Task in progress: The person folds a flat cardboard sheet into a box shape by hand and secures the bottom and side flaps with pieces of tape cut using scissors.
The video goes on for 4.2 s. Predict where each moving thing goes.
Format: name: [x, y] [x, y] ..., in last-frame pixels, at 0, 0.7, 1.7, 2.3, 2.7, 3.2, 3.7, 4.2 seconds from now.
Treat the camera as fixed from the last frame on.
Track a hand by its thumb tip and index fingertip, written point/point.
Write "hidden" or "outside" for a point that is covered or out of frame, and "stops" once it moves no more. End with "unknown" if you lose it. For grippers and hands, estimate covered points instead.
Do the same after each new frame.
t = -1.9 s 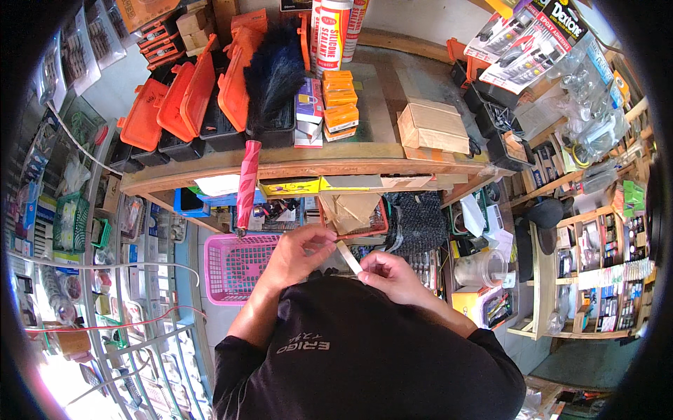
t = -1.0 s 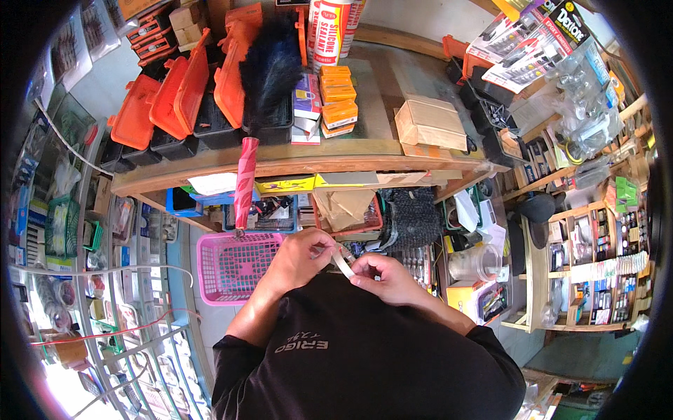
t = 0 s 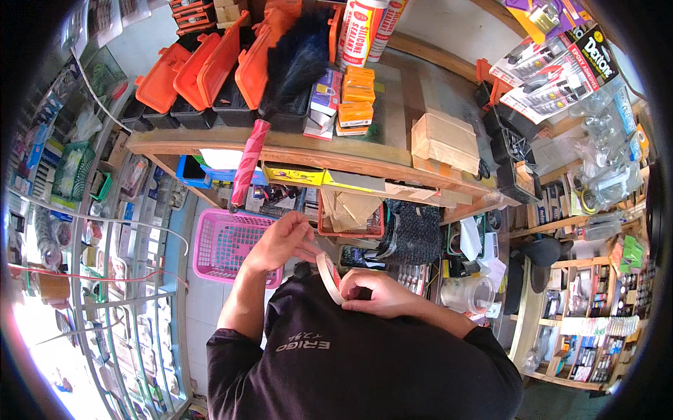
roll of clear tape: [330, 278] [389, 289] [409, 287] [414, 295] [415, 298] stops
black-handled scissors: [483, 168] [484, 167] [480, 269] [473, 270] [467, 272] [471, 275] [463, 282] [466, 298]
left hand: [307, 225]/[310, 229] [378, 233]/[374, 238] [416, 230]/[408, 236] [427, 239]/[418, 242] [429, 242]/[421, 246] [433, 247]/[422, 249] [436, 242]/[424, 246] [432, 241]/[423, 245]
right hand: [345, 307]/[344, 298] [479, 174]/[486, 169] [485, 294]/[468, 264] [476, 292]/[449, 265] [472, 292]/[444, 266] [470, 295]/[447, 271] [470, 296]/[448, 276] [469, 306]/[450, 292]

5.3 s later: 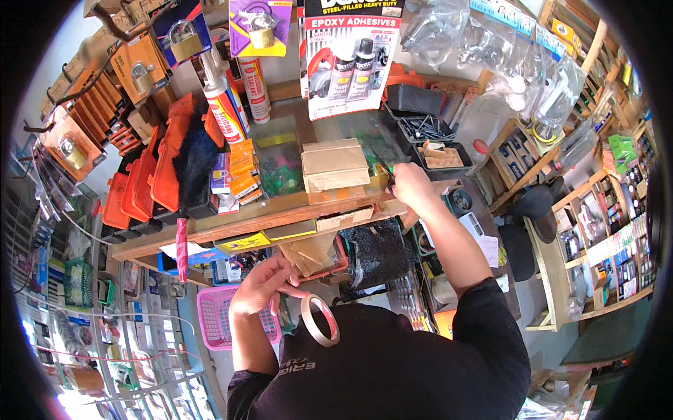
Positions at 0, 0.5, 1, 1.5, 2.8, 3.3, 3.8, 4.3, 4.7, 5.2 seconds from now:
roll of clear tape: [320, 320] [329, 311] [390, 198] [390, 169] stops
folded brown cardboard box: [334, 165] [334, 165] [334, 165] [334, 165] [334, 165] [334, 165] [338, 164] [327, 164] [317, 178] [319, 176]
cut piece of clear tape: hidden hidden [305, 264] [295, 268] [343, 245] [347, 249] [379, 228] [390, 214] [349, 167] [331, 166]
left hand: [286, 269]/[289, 273] [291, 267]/[294, 272] [290, 252]/[298, 256] [285, 262]/[294, 265] [327, 267]/[335, 259] [335, 266]/[342, 256] [330, 191]/[333, 157] [328, 171]/[317, 149] [316, 176]/[292, 162] [316, 184]/[309, 156]
right hand: [390, 190]/[398, 180] [358, 295]/[353, 287] [391, 227]/[395, 223] [390, 263]/[392, 258] [346, 258]/[344, 260] [352, 253]/[350, 254] [380, 234]/[378, 234] [389, 224]/[387, 223] [349, 181]/[350, 175] [335, 175]/[336, 169]

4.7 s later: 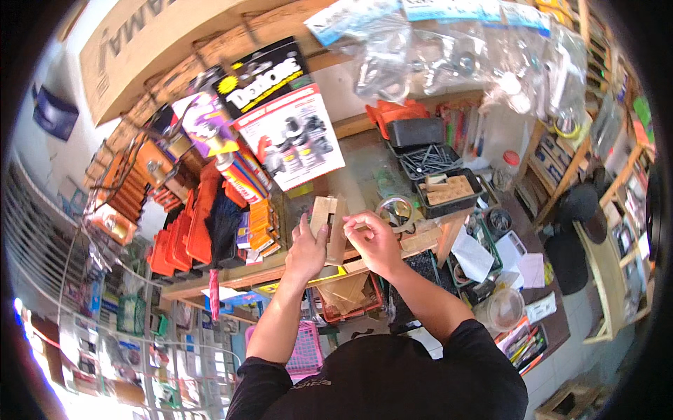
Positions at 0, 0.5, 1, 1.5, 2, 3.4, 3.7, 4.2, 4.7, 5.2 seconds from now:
folded brown cardboard box: [327, 228] [324, 227] [327, 231] [338, 230] [341, 233] stops
cut piece of clear tape: [344, 218] [331, 219] [337, 215] [372, 224] [374, 230] [377, 235] stops
left hand: [323, 227]/[304, 216] [322, 236]/[315, 210] [328, 254]/[327, 225] [353, 251]/[345, 221] [357, 253]/[351, 226] [366, 259]/[354, 226] [371, 256]/[351, 220] [372, 258]/[357, 227] stops
right hand: [346, 232]/[347, 226] [335, 227]/[336, 221] [344, 217]/[343, 214] [377, 226]/[377, 220] [376, 231]/[379, 228] stops

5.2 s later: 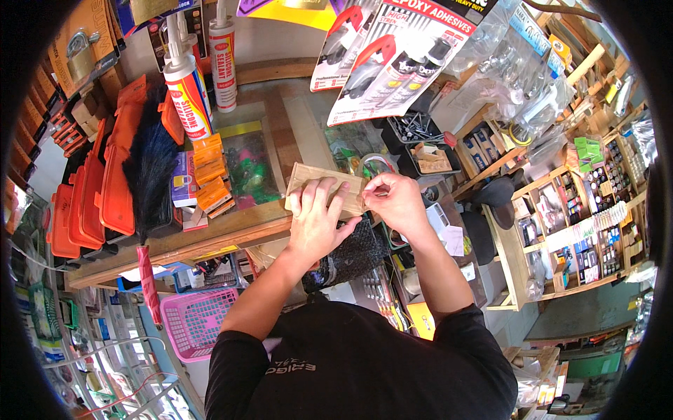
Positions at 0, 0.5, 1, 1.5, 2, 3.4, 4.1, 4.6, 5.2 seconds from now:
left hand: [354, 221]/[348, 186] [354, 222]/[348, 187] [352, 219]/[347, 186] [348, 220]/[345, 186] [342, 222]/[342, 186] [343, 217]/[336, 186] [344, 214]/[335, 182] [345, 218]/[342, 185] [336, 216]/[337, 188]
right hand: [363, 197]/[368, 193] [363, 195]/[369, 189] [361, 187]/[367, 180] [353, 204]/[361, 183] [352, 222]/[365, 184] [335, 235]/[361, 192] [346, 235]/[360, 198] [356, 222]/[361, 201] [345, 210]/[345, 181]

